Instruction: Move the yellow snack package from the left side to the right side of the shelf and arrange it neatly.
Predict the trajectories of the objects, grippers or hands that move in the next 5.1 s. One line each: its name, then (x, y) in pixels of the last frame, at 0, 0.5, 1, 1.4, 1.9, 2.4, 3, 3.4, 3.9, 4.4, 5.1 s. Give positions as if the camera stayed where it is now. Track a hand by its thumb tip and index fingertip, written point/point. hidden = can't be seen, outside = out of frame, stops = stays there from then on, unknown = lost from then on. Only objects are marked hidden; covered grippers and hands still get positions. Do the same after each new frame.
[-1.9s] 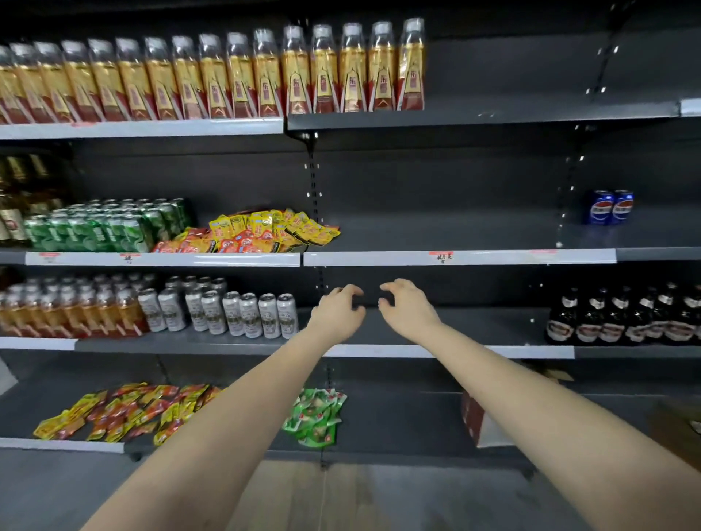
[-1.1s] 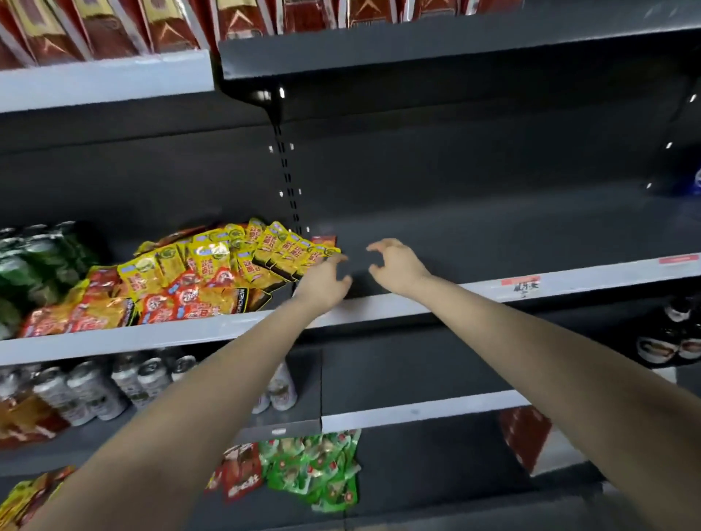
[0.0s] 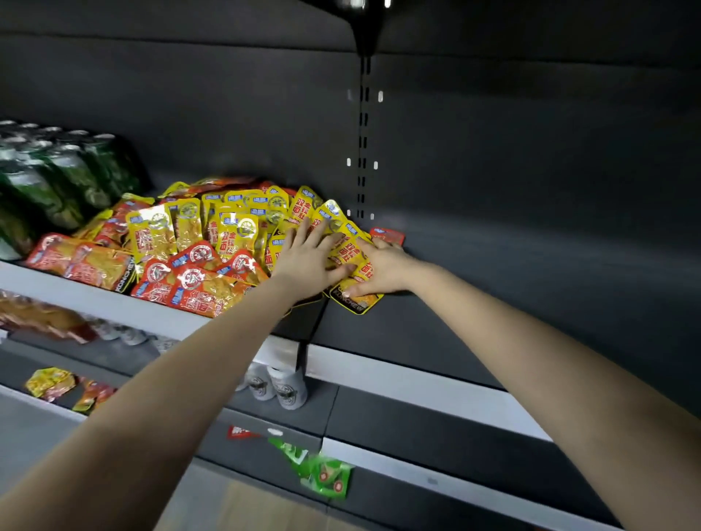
yellow snack packet: (361, 287) (366, 285) (386, 268) (398, 287) (387, 254) (381, 254) (528, 239) outside outside outside outside
yellow snack packet: (347, 251) (347, 251) (348, 256) (357, 258) (370, 289) (374, 294) (474, 247) outside outside outside outside
left hand: (353, 266)/(341, 235) (339, 251)/(335, 243) (336, 246)/(330, 249) (347, 235)/(344, 227) (368, 237)/(366, 227) (376, 298)/(352, 264) (455, 243)/(453, 246) (668, 288)/(682, 285) outside outside outside
right hand: (339, 297)/(356, 238) (348, 283)/(359, 221) (331, 297)/(368, 245) (365, 297)/(376, 277) (395, 268)/(411, 249) (393, 255)/(391, 244) (540, 239)/(540, 226) outside outside outside outside

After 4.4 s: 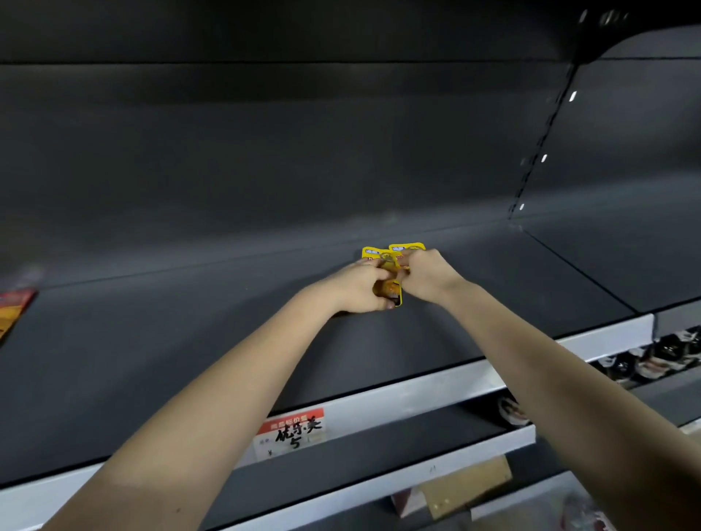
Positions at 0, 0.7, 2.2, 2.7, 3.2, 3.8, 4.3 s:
yellow snack packet: (382, 275) (375, 255) hidden hidden hidden (372, 245) (372, 245)
yellow snack packet: outside outside outside outside outside (41, 343) (347, 309)
yellow snack packet: outside outside outside outside outside outside (303, 290)
left hand: (393, 299)/(391, 276) (402, 276)/(385, 248) outside outside outside outside (299, 276)/(287, 260)
right hand: (405, 271)/(402, 276) (406, 263)/(395, 254) outside outside outside (28, 298)/outside (336, 257)/(307, 237)

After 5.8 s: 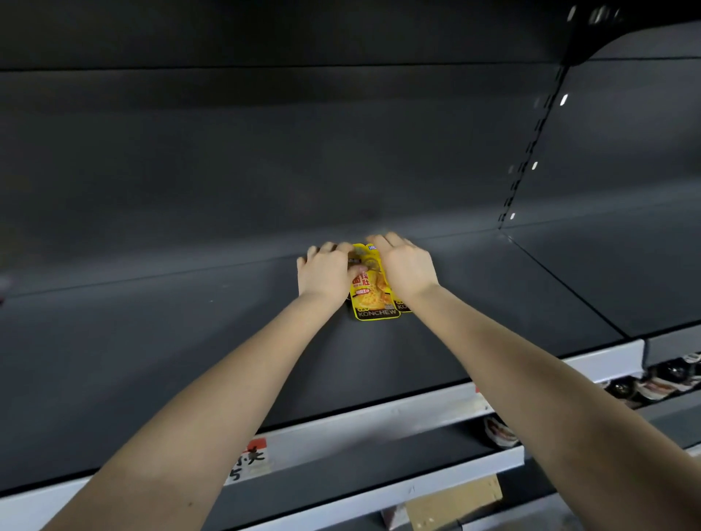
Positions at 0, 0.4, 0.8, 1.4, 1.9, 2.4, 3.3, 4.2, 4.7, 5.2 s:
yellow snack packet: (399, 285) (410, 282) (397, 276) (391, 269) stops
yellow snack packet: (371, 282) (377, 289) (362, 283) (356, 279) stops
yellow snack packet: hidden hidden hidden hidden hidden outside outside (126, 298) (375, 307) (421, 304)
yellow snack packet: hidden hidden hidden hidden hidden outside outside (86, 276) (328, 295) (356, 309)
left hand: (362, 262)/(351, 249) (389, 289)/(376, 252) (375, 295)/(360, 264) (306, 263)/(290, 227) outside outside outside (65, 268)/(79, 248) (316, 286)/(316, 275) (337, 292)/(338, 301)
right hand: (386, 260)/(371, 235) (401, 259)/(395, 237) (378, 287)/(386, 258) (299, 240)/(304, 207) outside outside outside (136, 257)/(158, 210) (378, 262)/(377, 227) (426, 276)/(413, 243)

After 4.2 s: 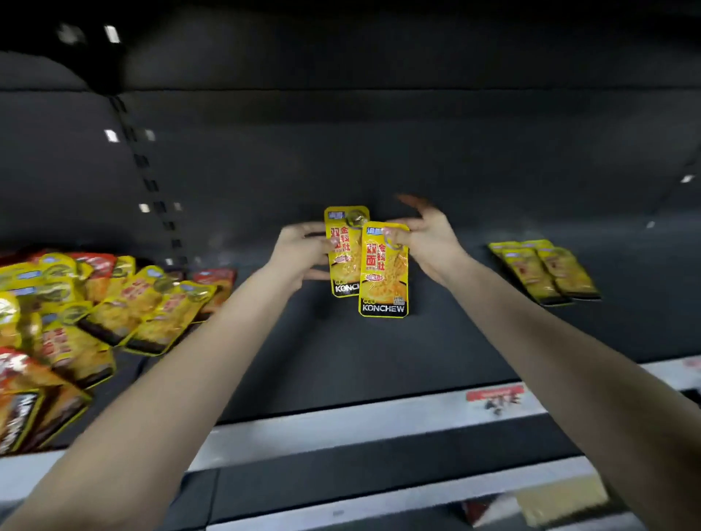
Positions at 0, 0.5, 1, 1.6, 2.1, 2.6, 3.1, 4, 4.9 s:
yellow snack packet: (384, 269) (594, 291) (612, 294) (624, 293) (610, 280) stops
yellow snack packet: (347, 251) (534, 280) (544, 295) (552, 289) stops
yellow snack packet: (170, 317) (170, 317) (170, 317) (170, 317) (170, 317) (170, 317) (193, 318) (179, 335) (484, 283)
yellow snack packet: (126, 304) (126, 304) (126, 304) (126, 304) (126, 304) (126, 304) (163, 294) (127, 290) (437, 275)
left hand: (335, 243)/(333, 229) (519, 272)/(517, 263) (516, 281)/(523, 288) (513, 265)/(502, 258) (327, 256)/(316, 242) (18, 365)/(20, 323) (109, 299)/(121, 275) (124, 258)/(94, 263) (452, 247)/(441, 242)
right hand: (384, 238)/(393, 201) (574, 255)/(571, 225) (594, 272)/(577, 243) (585, 253)/(560, 222) (381, 235)/(365, 213) (122, 317)/(101, 288) (168, 301)/(177, 274) (166, 300)/(165, 279) (468, 246)/(461, 246)

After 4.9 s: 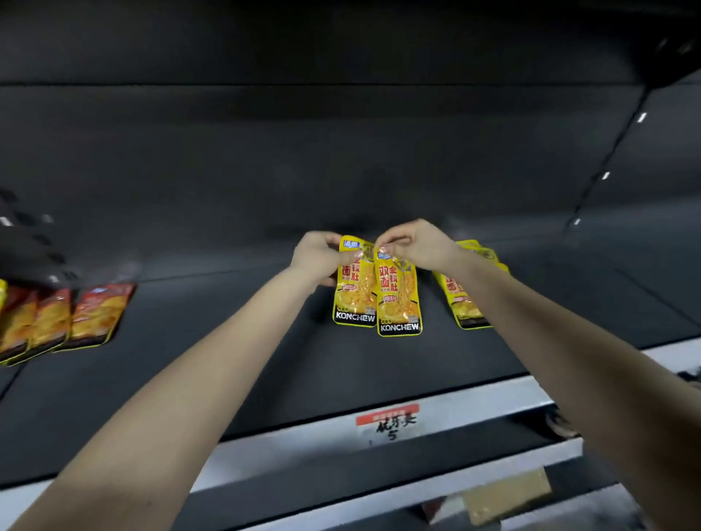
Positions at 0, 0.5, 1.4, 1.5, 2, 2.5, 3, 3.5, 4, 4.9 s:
yellow snack packet: (398, 290) (415, 290) (407, 275) (406, 272) (406, 260) stops
yellow snack packet: (356, 281) (375, 289) (376, 276) (377, 275) (386, 264) stops
yellow snack packet: hidden hidden hidden hidden outside outside outside outside (57, 295) (444, 289)
yellow snack packet: hidden hidden hidden hidden hidden hidden outside outside outside (383, 297)
left hand: (363, 254)/(353, 248) (356, 275)/(355, 251) (384, 302)/(384, 267) (385, 301)/(384, 266) (330, 287)/(325, 239) outside outside outside outside (377, 265)/(368, 262)
right hand: (381, 251)/(373, 252) (403, 255)/(388, 257) (406, 291)/(405, 258) (405, 289)/(403, 257) (339, 272)/(328, 245) outside outside outside (67, 250)/(64, 234) (451, 258)/(451, 246)

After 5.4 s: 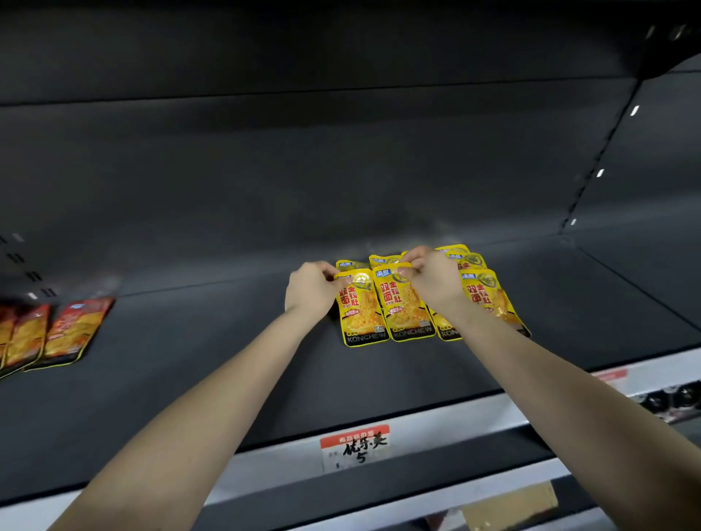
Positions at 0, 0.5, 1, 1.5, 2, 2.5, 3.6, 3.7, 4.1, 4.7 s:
yellow snack packet: hidden hidden outside outside outside outside (272, 293) (316, 291) (422, 316) (431, 323)
yellow snack packet: hidden hidden outside outside outside outside (221, 301) (265, 302) (364, 329) (382, 330)
left hand: (350, 276)/(341, 278) (357, 276)/(342, 273) (198, 279)/(191, 272) outside outside outside (210, 260)/(219, 254) (252, 260)/(262, 257) (349, 288)/(356, 283) (370, 288)/(375, 283)
right hand: (397, 269)/(401, 266) (407, 268)/(410, 255) (259, 270)/(252, 263) outside outside outside (281, 264)/(279, 246) (325, 262)/(322, 244) (432, 285)/(425, 266) (436, 290)/(432, 270)

